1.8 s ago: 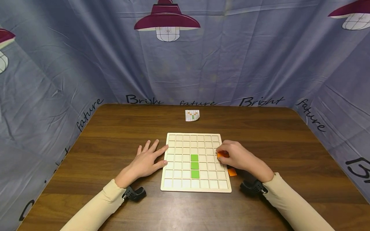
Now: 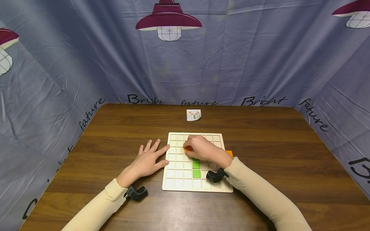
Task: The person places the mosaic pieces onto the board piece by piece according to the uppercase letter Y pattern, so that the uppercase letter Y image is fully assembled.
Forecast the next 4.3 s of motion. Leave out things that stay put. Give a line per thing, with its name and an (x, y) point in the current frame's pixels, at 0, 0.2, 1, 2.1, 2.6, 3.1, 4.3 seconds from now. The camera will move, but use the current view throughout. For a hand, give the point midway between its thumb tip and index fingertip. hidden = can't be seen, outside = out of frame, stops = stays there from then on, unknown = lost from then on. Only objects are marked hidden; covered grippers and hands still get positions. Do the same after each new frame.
right hand: (189, 152) (189, 151) (189, 151) (222, 148) (231, 151) stops

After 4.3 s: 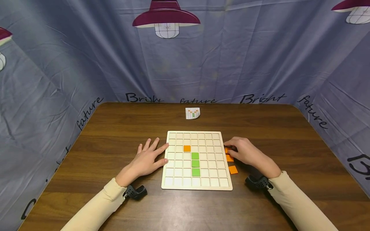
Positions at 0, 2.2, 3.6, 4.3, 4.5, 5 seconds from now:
orange square mosaic tile: (228, 151) (228, 150) (199, 143) (181, 142) stops
right hand: (230, 148) (230, 151) (201, 144) (183, 143) stops

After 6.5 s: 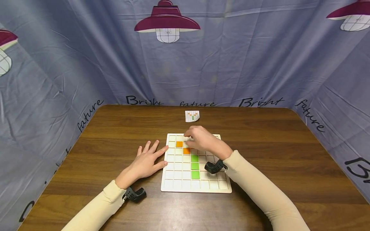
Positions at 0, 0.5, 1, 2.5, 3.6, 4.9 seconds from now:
orange square mosaic tile: (230, 164) (230, 164) (230, 164) (230, 162) (230, 160) (212, 152)
right hand: (189, 140) (213, 143) (227, 153) (231, 163) (230, 161) (214, 154)

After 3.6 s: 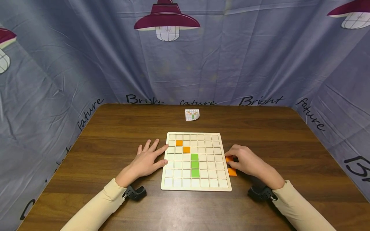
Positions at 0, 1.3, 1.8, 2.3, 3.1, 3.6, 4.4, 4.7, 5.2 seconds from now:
orange square mosaic tile: (230, 159) (212, 151) (203, 149) stops
right hand: (230, 160) (214, 152) (206, 150) stops

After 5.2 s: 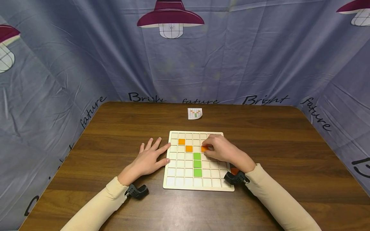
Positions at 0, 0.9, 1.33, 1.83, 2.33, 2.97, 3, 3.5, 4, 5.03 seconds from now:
right hand: (207, 150) (225, 154) (230, 159) (236, 169) (236, 171) (235, 172) (235, 172) (236, 171) (236, 171) (238, 167)

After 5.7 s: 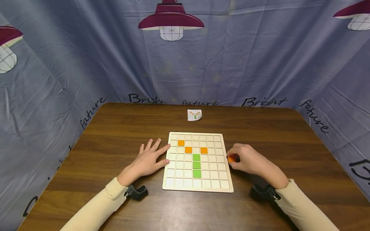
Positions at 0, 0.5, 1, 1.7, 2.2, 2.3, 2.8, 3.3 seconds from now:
orange square mosaic tile: (231, 159) (222, 152) (216, 147) (212, 144) (210, 144) (210, 144) (211, 143) hidden
right hand: (233, 161) (224, 154) (217, 148) (213, 145) stops

